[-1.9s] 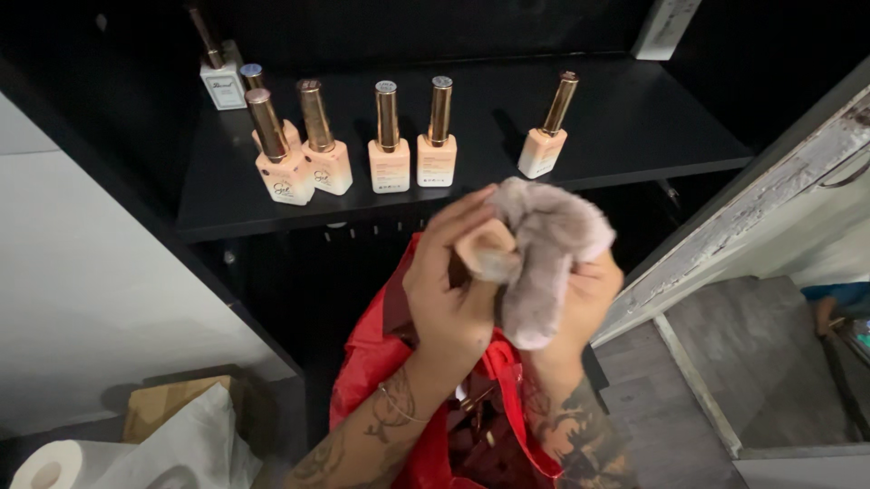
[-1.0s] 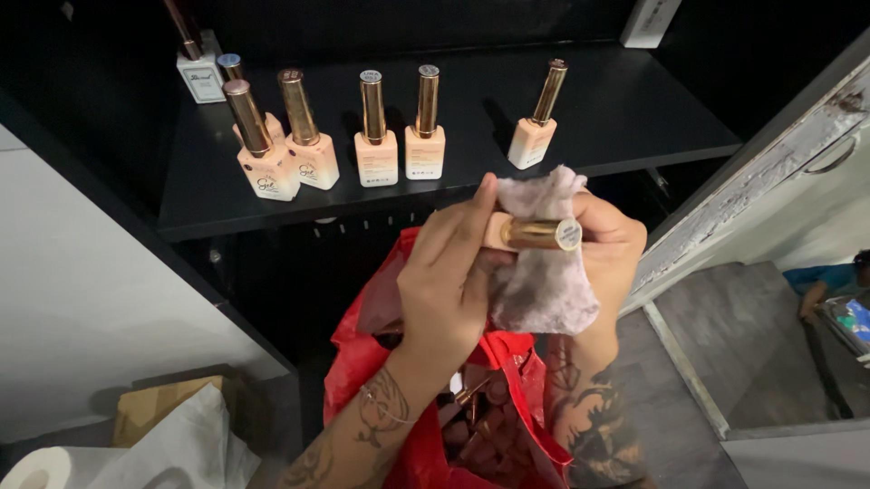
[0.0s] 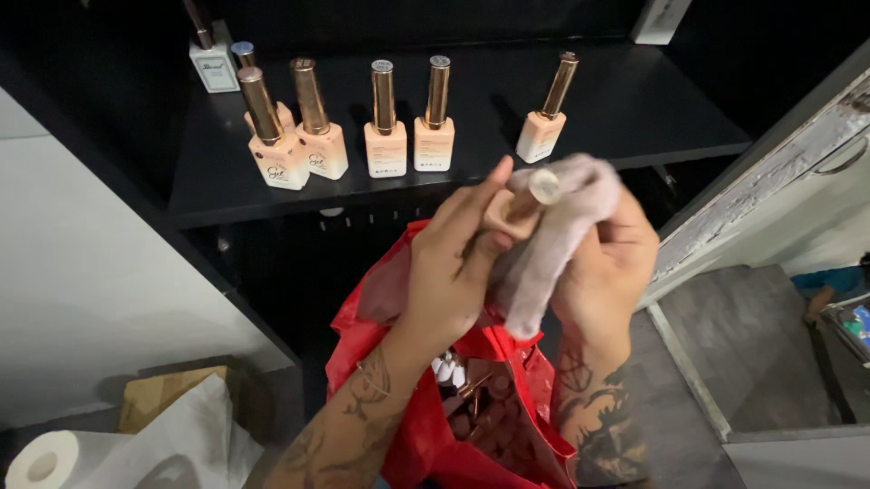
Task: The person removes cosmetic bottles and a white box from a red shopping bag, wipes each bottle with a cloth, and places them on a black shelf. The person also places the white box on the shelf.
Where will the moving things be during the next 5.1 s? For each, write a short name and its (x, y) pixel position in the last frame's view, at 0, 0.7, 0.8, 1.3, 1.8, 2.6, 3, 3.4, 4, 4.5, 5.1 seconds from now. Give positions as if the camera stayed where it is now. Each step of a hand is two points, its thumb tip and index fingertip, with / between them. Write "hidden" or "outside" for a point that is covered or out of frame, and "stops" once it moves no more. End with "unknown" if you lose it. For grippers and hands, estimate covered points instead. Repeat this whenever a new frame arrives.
pale pink cloth: (555, 238) (569, 254) (564, 242) (584, 229) (579, 251) (555, 228) (597, 222) (544, 214) (596, 228) (574, 229) (561, 224)
peach nail polish bottle with gold cap: (518, 208) (553, 227) (556, 221) (563, 216) (551, 223) (527, 218) (512, 234) (533, 226) (490, 163) (538, 135) (536, 95)
left hand: (513, 232)/(504, 162) (539, 260)/(527, 193) (538, 258)/(528, 190) (550, 251)/(540, 185) (534, 241)/(548, 210) (532, 249)/(514, 222) (487, 223)/(519, 225) (541, 253)/(521, 184) (495, 172)/(498, 178) (553, 155)/(523, 99) (546, 122)/(513, 74)
right hand: (564, 201)/(563, 178) (571, 225)/(571, 227) (571, 219)/(568, 225) (600, 190)/(581, 191) (587, 190)/(572, 182) (558, 195)/(553, 184) (590, 174)/(566, 184) (569, 204)/(567, 181) (654, 180)/(646, 162) (633, 187)/(622, 169) (610, 184)/(597, 170)

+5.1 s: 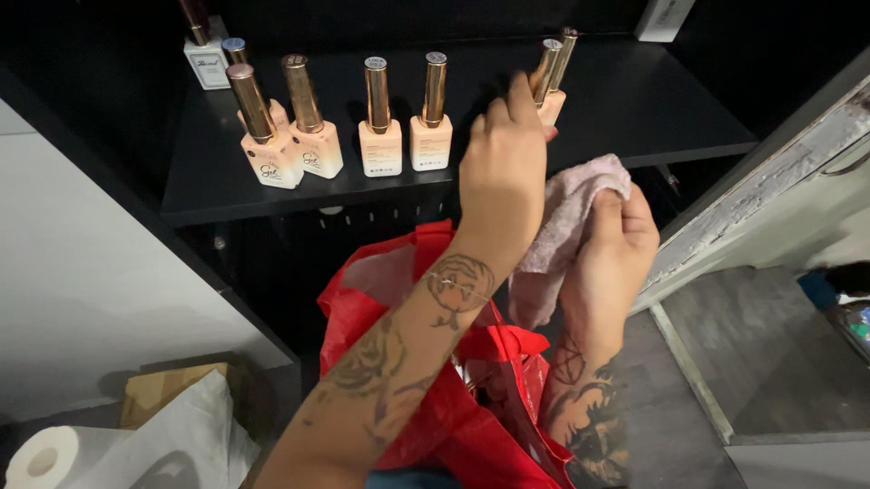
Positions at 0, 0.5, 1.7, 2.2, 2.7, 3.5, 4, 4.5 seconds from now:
pale pink cloth: (560, 228) (550, 228) (534, 204) (528, 232) (503, 238) (496, 213) (474, 254) (478, 251)
peach nail polish bottle with gold cap: (431, 120) (431, 120) (542, 218) (533, 244) (513, 257) (483, 246) (456, 265) (458, 288)
left hand: (548, 126)/(515, 77) (472, 116)/(412, 68) (526, 261)/(517, 166) (521, 265)/(531, 196) (486, 253)/(503, 189) (446, 238)/(446, 211) (383, 245)/(429, 251) (394, 230)/(439, 241)
right hand: (610, 189)/(597, 175) (582, 199)/(590, 176) (559, 253)/(527, 204) (522, 249)/(524, 255) (526, 263)/(509, 256) (512, 226)/(495, 207) (475, 273)/(461, 228) (492, 267)/(476, 274)

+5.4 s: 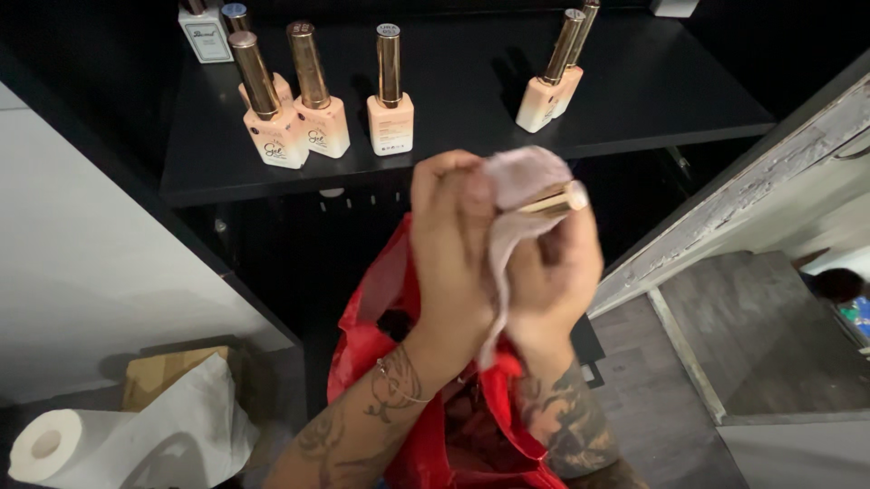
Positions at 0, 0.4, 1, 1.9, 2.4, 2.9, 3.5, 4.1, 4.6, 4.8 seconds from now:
pale pink cloth: (517, 211) (583, 226) (591, 215) (559, 192) (562, 194) (564, 190) (562, 221) (561, 266) (598, 226) (579, 224)
peach nail polish bottle with gold cap: (519, 212) (565, 216) (559, 201) (526, 97) (500, 93) (484, 92) stops
peach nail polish bottle with gold cap: (390, 99) (390, 99) (390, 99) (390, 99) (390, 99) (390, 99) (390, 99) (391, 99) (464, 126) (540, 181)
left hand: (476, 185)/(496, 181) (557, 232)/(531, 209) (558, 225)/(520, 193) (513, 141)/(499, 75) (495, 130)/(478, 73) (470, 138)/(455, 93) (424, 131)/(369, 82) (416, 136)/(365, 77) (468, 160)/(416, 106) (520, 215)/(498, 156)
right hand: (517, 212)/(540, 162) (593, 178)/(564, 171) (602, 182)/(580, 159) (595, 174)/(578, 151) (609, 166)/(596, 136) (602, 170)/(609, 149) (569, 193)/(585, 197) (629, 219)/(592, 215) (630, 255)/(632, 183) (580, 204)/(603, 170)

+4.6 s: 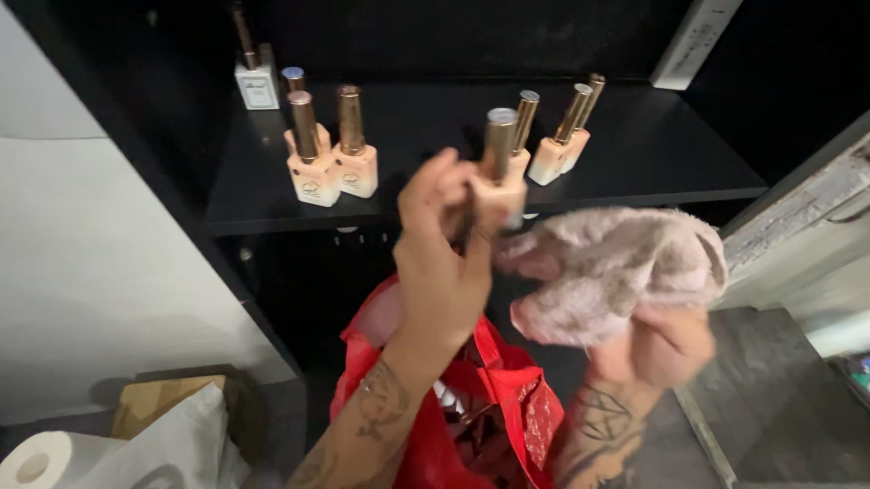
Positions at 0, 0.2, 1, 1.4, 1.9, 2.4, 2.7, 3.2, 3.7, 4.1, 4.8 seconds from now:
pale pink cloth: (614, 272) (596, 270) (563, 256) (569, 264) (557, 233) (583, 268) (569, 266) (536, 244) (539, 233) (535, 277) (547, 258)
peach nail polish bottle with gold cap: (498, 179) (564, 229) (550, 243) (572, 268) (572, 244) (558, 241) (532, 228) (516, 204) (506, 205) (470, 161) (489, 148)
left hand: (498, 208)/(454, 159) (544, 259)/(525, 205) (540, 269)/(521, 232) (548, 272)/(546, 278) (532, 274)/(531, 230) (543, 268)/(536, 227) (511, 239)/(519, 205) (490, 222)/(508, 211) (478, 216)/(492, 194) (474, 179)/(449, 157) (467, 180)/(418, 145)
right hand: (645, 299)/(645, 235) (597, 251)/(617, 221) (595, 217)/(571, 211) (575, 274)/(575, 245) (580, 200)/(586, 216) (625, 219)/(607, 205) (576, 250)/(581, 217) (521, 264)/(527, 240) (521, 254)/(523, 235) (567, 242)/(560, 243) (603, 253)/(559, 267)

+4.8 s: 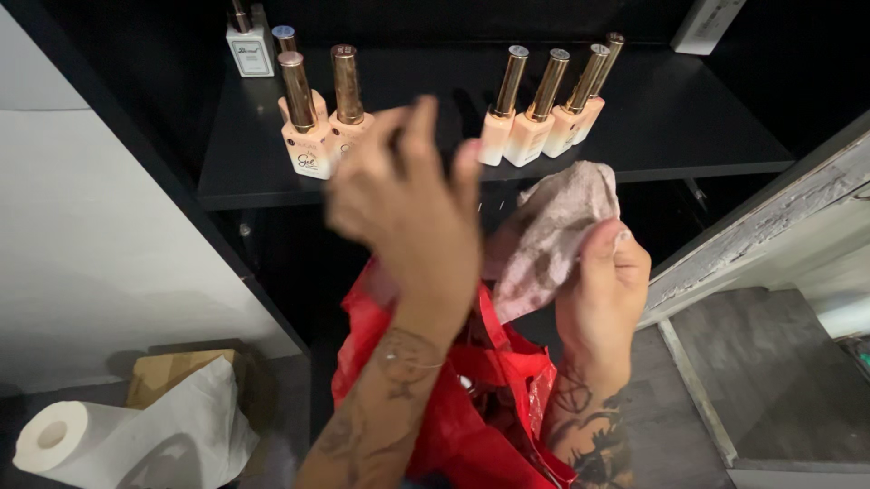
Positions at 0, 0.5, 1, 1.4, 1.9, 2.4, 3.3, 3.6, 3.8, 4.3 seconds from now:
pale pink cloth: (555, 234) (544, 225) (575, 244) (549, 252) (547, 240) (549, 236) (568, 221) (539, 238) (535, 228) (568, 241)
peach gel polish bottle with logo and gold cap: (351, 117) (350, 119) (394, 140) (525, 183) (527, 185) (521, 187) (503, 212) (510, 234) (514, 229) (534, 223)
left hand: (470, 148)/(417, 109) (388, 151)/(334, 122) (404, 159)/(376, 137) (510, 216)/(484, 169) (502, 220)/(498, 179) (502, 223)/(494, 192) (486, 247)/(499, 210) (503, 267)/(507, 238) (518, 277)/(494, 223) (501, 268)/(496, 225)
right hand: (615, 228)/(567, 243) (632, 243)/(564, 186) (564, 226)/(578, 201) (532, 184)/(536, 158) (533, 187)/(528, 179) (553, 190)/(539, 202) (524, 196)/(525, 162) (530, 219)/(535, 194) (524, 217)/(534, 208) (578, 200)/(562, 201)

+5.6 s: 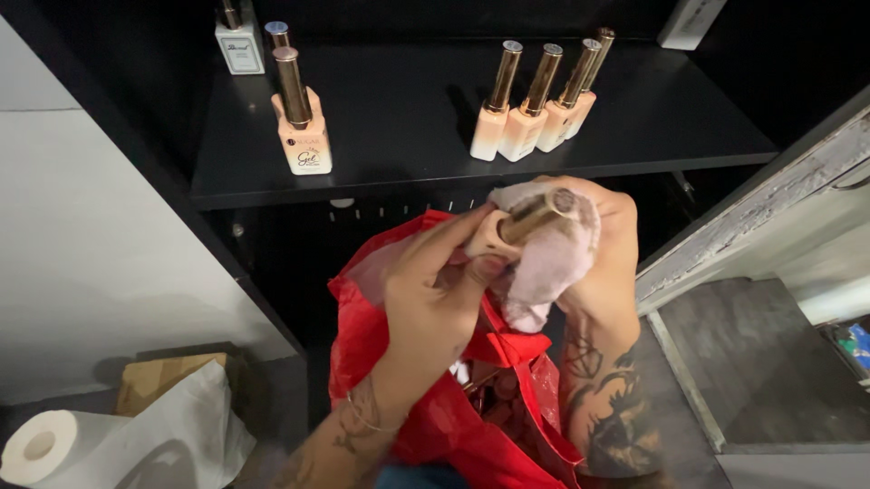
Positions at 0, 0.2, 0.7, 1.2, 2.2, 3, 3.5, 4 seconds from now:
pale pink cloth: (549, 258) (547, 245) (512, 260) (515, 266) (512, 259) (481, 246) (523, 234) (519, 243)
peach gel polish bottle with logo and gold cap: (508, 232) (500, 219) (507, 210) (492, 230) (488, 223) (474, 214) (491, 228) (483, 216)
left hand: (502, 255)/(487, 206) (488, 239)/(491, 197) (492, 236)/(490, 191) (488, 244)/(482, 207) (484, 242)/(478, 210) (482, 243)/(464, 208) (485, 246)/(483, 213) (481, 232)/(476, 195)
right hand: (520, 231)/(519, 203) (538, 205)/(532, 186) (499, 248)/(515, 209) (497, 256)/(500, 244) (492, 254)/(505, 221) (470, 248)/(482, 211) (520, 220)/(515, 204) (501, 218)/(504, 208)

